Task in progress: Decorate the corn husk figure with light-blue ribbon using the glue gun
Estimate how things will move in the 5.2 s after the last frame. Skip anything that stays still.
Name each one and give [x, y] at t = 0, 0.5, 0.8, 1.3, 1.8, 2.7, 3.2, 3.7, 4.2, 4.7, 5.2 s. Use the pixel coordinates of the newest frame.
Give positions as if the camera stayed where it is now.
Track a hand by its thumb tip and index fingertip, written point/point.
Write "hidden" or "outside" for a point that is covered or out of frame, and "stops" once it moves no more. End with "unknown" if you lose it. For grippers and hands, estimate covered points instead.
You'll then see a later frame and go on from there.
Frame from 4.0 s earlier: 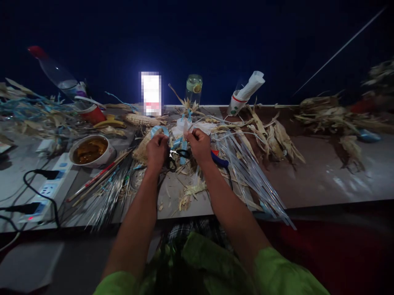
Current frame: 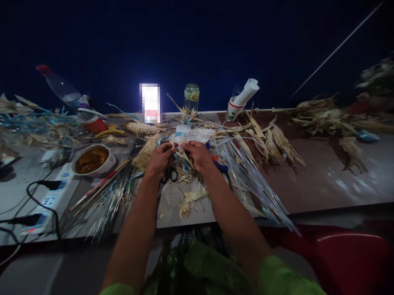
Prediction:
thin corn husk strip: [177, 147] [146, 140] [153, 137] [173, 140] [173, 141] [165, 158] [159, 162] [158, 161] [170, 153] [172, 152] [176, 152]
left hand: [178, 148]/[177, 147] [135, 140]/[133, 144] [144, 136]/[141, 139] [169, 140]/[168, 139] [168, 142]/[162, 142] [165, 143]/[165, 137] [161, 144]/[162, 137] [158, 144]/[159, 138] [170, 144]/[167, 140] [172, 143]/[171, 142] [178, 149]/[171, 148]
right hand: [181, 144]/[185, 148] [241, 127]/[240, 131] [209, 129]/[208, 129] [184, 137]/[182, 138] [188, 136]/[186, 138] [177, 148]/[181, 152] [171, 155]/[174, 151] [169, 164]/[166, 165] [176, 146]/[175, 151] [173, 152]/[174, 155] [178, 148]/[176, 149]

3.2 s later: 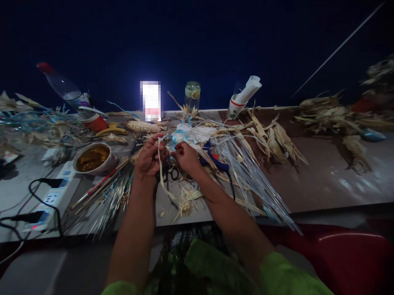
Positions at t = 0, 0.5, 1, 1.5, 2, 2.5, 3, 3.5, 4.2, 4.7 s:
thin corn husk strip: [160, 161] [158, 159] [171, 152] [173, 151] [176, 151] [175, 152] [177, 149] stops
left hand: [162, 143]/[162, 136] [159, 142]/[160, 136] [171, 142]/[168, 138] [173, 142]/[171, 140] [179, 147]/[172, 147] [177, 148]/[171, 147] [176, 148]/[172, 150] [179, 149]/[174, 148] stops
right hand: [172, 153]/[175, 149] [170, 162]/[167, 164] [177, 145]/[176, 149] [174, 150]/[175, 154] [178, 147]/[177, 148] [175, 151]/[175, 150] [178, 150]/[180, 149] stops

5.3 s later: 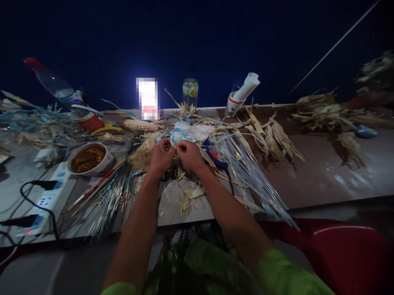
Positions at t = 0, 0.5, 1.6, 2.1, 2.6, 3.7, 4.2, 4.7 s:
thin corn husk strip: [174, 145] [158, 139] [160, 140] [167, 138] [171, 139] [172, 140] [174, 141] [175, 141]
left hand: [174, 149]/[175, 144] [165, 144]/[164, 140] [152, 136]/[150, 137] [163, 140]/[161, 140] [167, 140]/[163, 141] [166, 139]/[164, 140] [169, 141]/[166, 141] [170, 139]/[168, 141]
right hand: [178, 149]/[177, 151] [198, 130]/[201, 135] [174, 142]/[169, 145] [183, 142]/[180, 131] [179, 138]/[176, 143] [179, 141]/[176, 135] [181, 137]/[184, 145] [180, 137]/[182, 144]

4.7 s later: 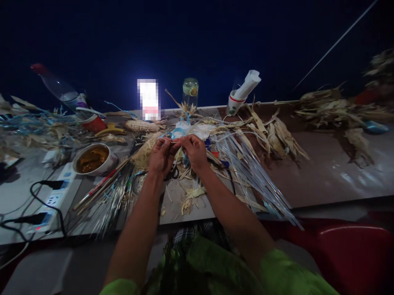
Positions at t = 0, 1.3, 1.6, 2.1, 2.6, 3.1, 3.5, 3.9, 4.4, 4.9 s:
thin corn husk strip: [175, 141] [182, 142] [183, 144] [181, 146] [182, 146] [183, 144] [181, 146] [181, 145] [177, 145] [175, 145]
left hand: [171, 139]/[169, 141] [185, 153]/[184, 158] [185, 153]/[182, 158] [181, 147]/[179, 153] [185, 150]/[181, 154] [184, 149]/[184, 152] [182, 148]/[181, 152] [185, 149]/[182, 153] [178, 145]/[178, 148] [175, 145]/[174, 148]
right hand: [180, 137]/[182, 144] [178, 142]/[184, 146] [179, 145]/[186, 143] [182, 141]/[178, 140] [182, 143]/[183, 146] [180, 140]/[185, 147] [179, 145]/[177, 144] [180, 142]/[183, 146] [176, 146]/[179, 143] [180, 148]/[174, 143]

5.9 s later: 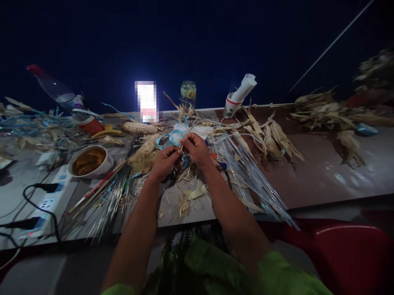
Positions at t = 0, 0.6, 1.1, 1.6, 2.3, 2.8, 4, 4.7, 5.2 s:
thin corn husk strip: [182, 145] [177, 146] [179, 145] [178, 144] [177, 146] [172, 146] [152, 140] stops
left hand: [183, 151]/[183, 156] [177, 150]/[176, 155] [178, 147]/[178, 154] [179, 147]/[176, 148] [179, 148]/[174, 144] [171, 142]/[174, 153] [151, 137]/[149, 141] stops
right hand: [180, 139]/[185, 143] [178, 147]/[177, 144] [179, 144]/[181, 146] [178, 143]/[180, 145] [178, 141]/[181, 145] [175, 144]/[177, 147] [171, 163]/[173, 161] [169, 156]/[167, 158] [166, 160]/[163, 159]

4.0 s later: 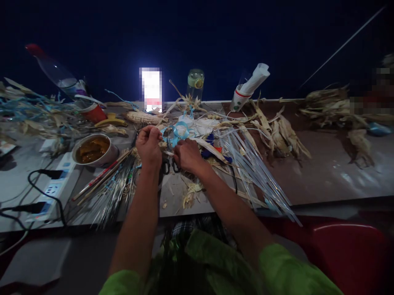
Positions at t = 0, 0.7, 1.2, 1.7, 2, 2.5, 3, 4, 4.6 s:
thin corn husk strip: [157, 130] [155, 130] [155, 131] [151, 127] [146, 124] [148, 128] [148, 131] [146, 131] [150, 131]
black-handled scissors: [171, 164] [171, 164] [171, 164] [171, 164] [171, 164] [171, 164] [168, 163] [189, 147] [185, 137]
short corn husk scrap: hidden hidden hidden hidden [178, 154] [188, 169] [186, 169] [183, 168] [183, 168]
left hand: [156, 126]/[154, 131] [154, 127]/[153, 130] [153, 127]/[152, 130] [152, 124]/[151, 128] [147, 121]/[145, 125] [150, 125]/[148, 129] [149, 127]/[147, 130] [146, 127]/[144, 131] [151, 128]/[148, 131]
right hand: [175, 155]/[177, 154] [174, 148]/[172, 149] [170, 152]/[167, 151] [170, 151]/[171, 154] [184, 146]/[181, 139] [195, 168]/[192, 167] [170, 163]/[167, 161] [190, 150]/[189, 150] [178, 137]/[176, 133]

